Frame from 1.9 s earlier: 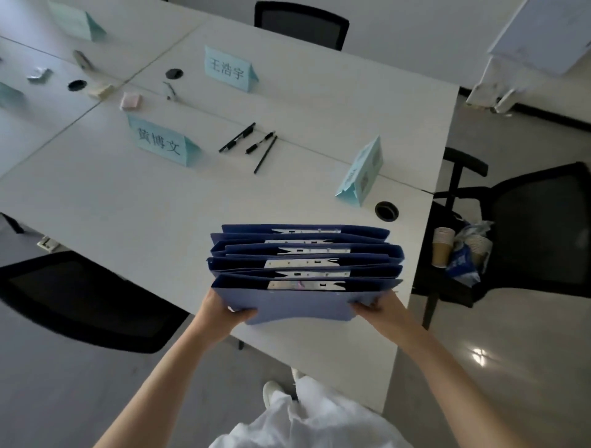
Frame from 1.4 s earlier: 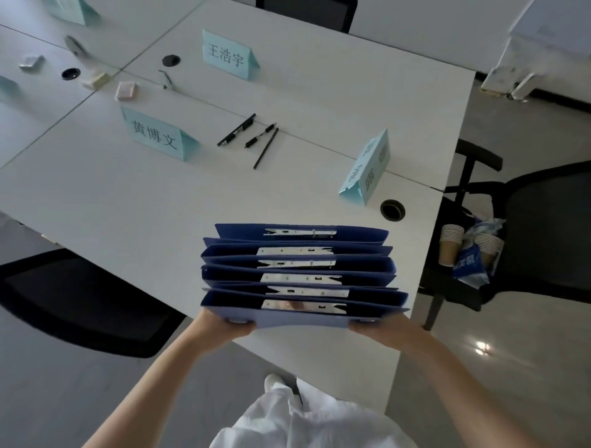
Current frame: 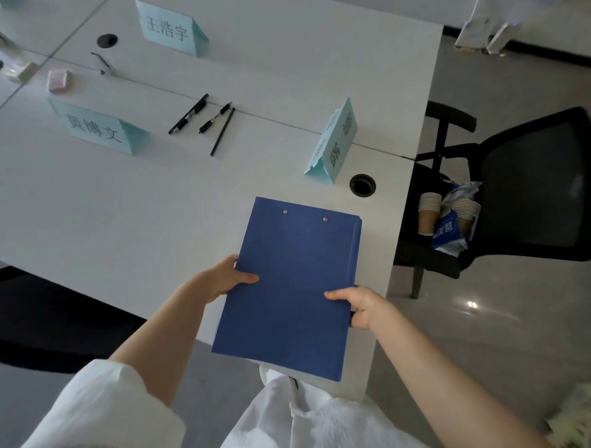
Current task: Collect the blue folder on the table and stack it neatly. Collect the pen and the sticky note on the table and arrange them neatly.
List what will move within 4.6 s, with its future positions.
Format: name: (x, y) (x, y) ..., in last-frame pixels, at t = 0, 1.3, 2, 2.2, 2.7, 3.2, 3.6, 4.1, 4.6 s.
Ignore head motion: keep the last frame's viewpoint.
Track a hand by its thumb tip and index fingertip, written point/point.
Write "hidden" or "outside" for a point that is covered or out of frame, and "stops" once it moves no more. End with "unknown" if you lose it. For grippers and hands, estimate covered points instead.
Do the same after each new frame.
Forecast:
stack of blue folders: (291, 286) (313, 282) stops
black and silver pen: (214, 118) (214, 118) (214, 118) (219, 112) (176, 98) (178, 99) (185, 105) (136, 84) outside
dark pencil: (223, 131) (223, 131) (223, 131) (222, 132) (212, 119) (200, 97) (210, 104) (199, 120) (57, 199)
dark teal pencil: (187, 114) (187, 114) (187, 114) (187, 114) (187, 114) (187, 114) (185, 106) (140, 84) outside
black pen: (191, 115) (191, 115) (191, 115) (191, 115) (191, 115) (192, 122) (199, 127) (196, 134) (69, 208)
left hand: (260, 280)/(255, 265) (150, 228)/(159, 219) (198, 115)/(200, 113) (209, 117)/(207, 116) (166, 107)/(164, 107) (176, 108)/(173, 111) (177, 114)/(172, 116) (139, 93)/(139, 107) outside
right hand: (321, 301)/(323, 296) (219, 233)/(234, 220) (222, 128)/(223, 130) (221, 125)/(230, 130) (209, 115)/(209, 119) (192, 111)/(195, 113) (204, 113)/(212, 120) (191, 114)/(195, 128) (49, 193)/(48, 198)

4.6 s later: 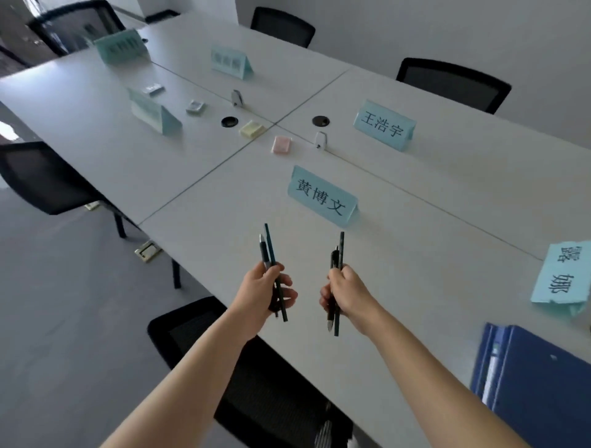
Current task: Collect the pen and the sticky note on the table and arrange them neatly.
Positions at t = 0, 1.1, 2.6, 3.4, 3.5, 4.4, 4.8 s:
black and silver pen: (265, 257) (30, 255) (227, 122) (245, 115) (232, 102) (153, 88) (159, 94)
dark pencil: (339, 282) (135, 244) (277, 131) (256, 131) (241, 119) (194, 99) (191, 102)
dark teal pencil: (275, 272) (27, 263) (228, 113) (245, 106) (230, 92) (150, 80) (157, 86)
black pen: (332, 288) (146, 248) (284, 143) (263, 142) (247, 132) (205, 108) (202, 111)
pink sticky note pad: (282, 145) (282, 145) (277, 146) (260, 148) (246, 137) (205, 113) (203, 116)
yellow sticky note pad: (251, 129) (251, 129) (251, 129) (239, 111) (225, 95) (148, 84) (154, 90)
left hand: (278, 270)/(285, 272) (33, 261)/(42, 258) (220, 126)/(221, 127) (240, 113)/(230, 112) (224, 99)/(215, 97) (151, 86)/(139, 83) (157, 93)/(146, 88)
right hand: (333, 273)/(332, 278) (125, 255)/(117, 257) (268, 140)/(277, 146) (242, 138)/(257, 140) (228, 126)/(242, 128) (187, 96)/(205, 106) (186, 108)/(201, 107)

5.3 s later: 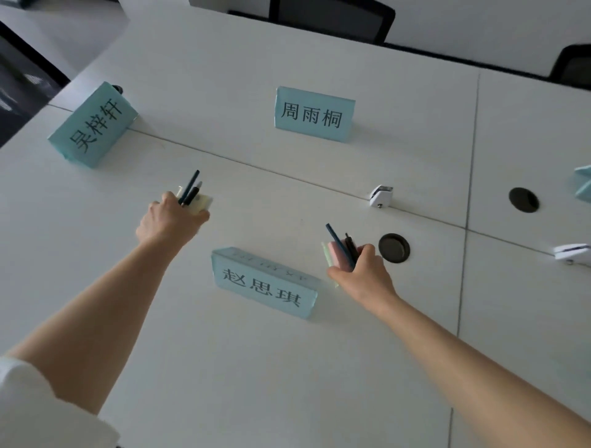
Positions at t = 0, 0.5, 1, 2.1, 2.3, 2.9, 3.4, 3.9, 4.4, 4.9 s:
black and silver pen: (191, 196) (320, 347) outside outside outside outside outside outside outside outside
dark pencil: (340, 246) (450, 351) outside hidden outside outside outside outside outside outside
dark teal pencil: (188, 188) (321, 339) outside outside outside outside outside outside outside outside
black pen: (352, 249) (470, 367) outside hidden hidden outside outside outside outside outside
pink sticky note pad: (340, 256) (443, 362) outside hidden outside outside outside outside outside outside
yellow sticky note pad: (194, 201) (326, 362) outside outside outside outside outside outside outside outside
blue sticky note pad: (207, 202) (349, 363) outside hidden outside outside outside outside outside outside
pale green sticky note pad: (329, 258) (444, 386) outside hidden hidden outside outside outside hidden hidden
left hand: (203, 214)/(175, 210) (337, 371)/(294, 372) outside unknown
right hand: (331, 267)/(355, 258) (457, 424)/(477, 389) outside unknown

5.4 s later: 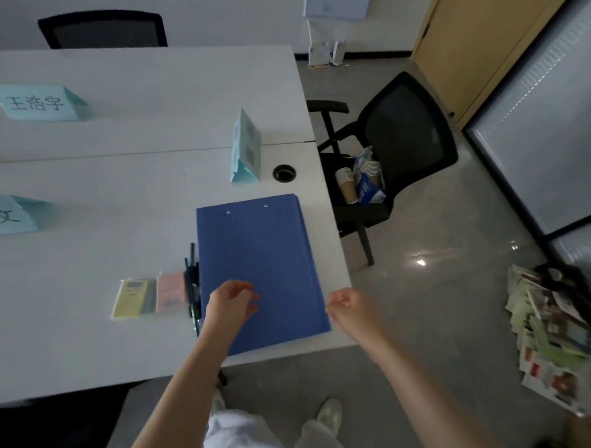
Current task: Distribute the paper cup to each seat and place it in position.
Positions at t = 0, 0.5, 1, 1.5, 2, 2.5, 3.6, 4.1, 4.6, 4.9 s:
stack of paper cups: (346, 185) (346, 185) (346, 185) (346, 185) (348, 184) (347, 181) (351, 176) (315, 175) (304, 186) (307, 197)
brown paper cup: hidden hidden hidden hidden hidden hidden (347, 153) (307, 125) (293, 141) (295, 140)
left hand: (245, 295)/(252, 290) (341, 272)/(348, 267) (361, 199)/(361, 191) (356, 178)/(351, 181) (353, 191)/(352, 194) (351, 184)/(345, 191) (382, 171)/(338, 152) (345, 168)/(306, 149) (335, 172)/(296, 165) (336, 183)/(295, 181)
right hand: (330, 306)/(327, 300) (414, 272)/(409, 269) (390, 184)/(384, 185) (364, 156)/(359, 158) (348, 161)/(343, 159) (348, 155)/(346, 161) (359, 147)/(360, 146) (322, 107)/(318, 105) (304, 141)/(301, 140) (305, 153)/(290, 148)

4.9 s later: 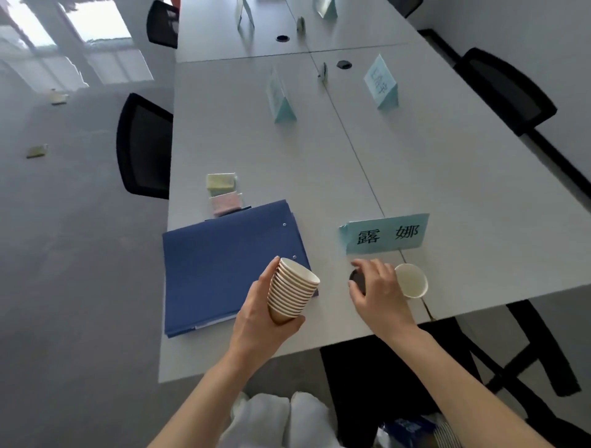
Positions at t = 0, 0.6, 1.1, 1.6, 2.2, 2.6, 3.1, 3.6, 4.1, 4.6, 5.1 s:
stack of paper cups: (291, 290) (158, 319) (21, 304) (24, 200) (72, 106) (96, 68) (127, 59) (122, 50) (94, 20) (109, 0) outside
brown paper cup: hidden hidden (52, 281) (69, 183) (148, 122) (182, 113) (216, 116) (215, 118) (215, 118) hidden hidden
brown paper cup: hidden hidden hidden hidden hidden hidden hidden hidden hidden (147, 22) (210, 28)
left hand: (303, 320)/(277, 260) (167, 347)/(143, 291) (18, 327)/(5, 272) (23, 218)/(10, 174) (69, 119)/(63, 83) (91, 81)/(92, 45) (120, 68)/(127, 37) (116, 59)/(122, 27) (86, 28)/(98, 6) (103, 4)/outside outside
right hand: (351, 282)/(354, 262) (166, 310)/(159, 307) (17, 295)/(19, 286) (55, 174)/(58, 169) (132, 106)/(139, 106) (165, 97)/(168, 100) (195, 99)/(198, 106) (117, 31)/(121, 30) (91, 13)/(96, 12) outside outside

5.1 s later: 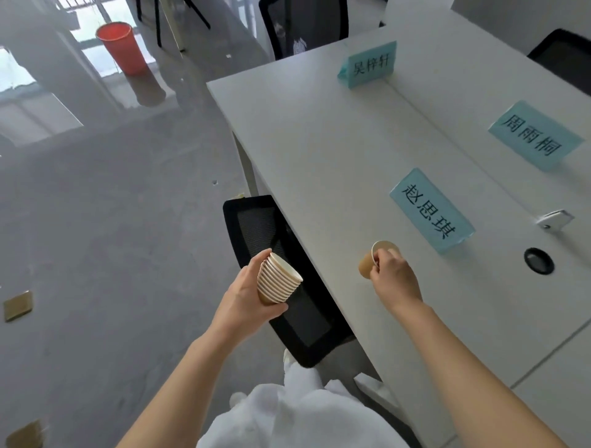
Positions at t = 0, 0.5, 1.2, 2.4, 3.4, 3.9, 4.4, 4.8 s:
stack of paper cups: (277, 280) (267, 239) (118, 182) (157, 32) outside outside outside outside
brown paper cup: (378, 260) (385, 271) (385, 271) hidden hidden hidden hidden hidden
brown paper cup: hidden hidden hidden hidden (252, 8) (333, 47) (332, 58) (332, 58)
left hand: (285, 307)/(271, 251) (271, 264)/(264, 211) (117, 206)/(126, 163) (156, 48)/(165, 25) outside outside outside outside
right hand: (379, 267)/(378, 267) (330, 235)/(327, 226) (126, 182)/(127, 178) (162, 28)/(164, 26) outside (318, 9)/(318, 12) (313, 9)/(321, 13) outside

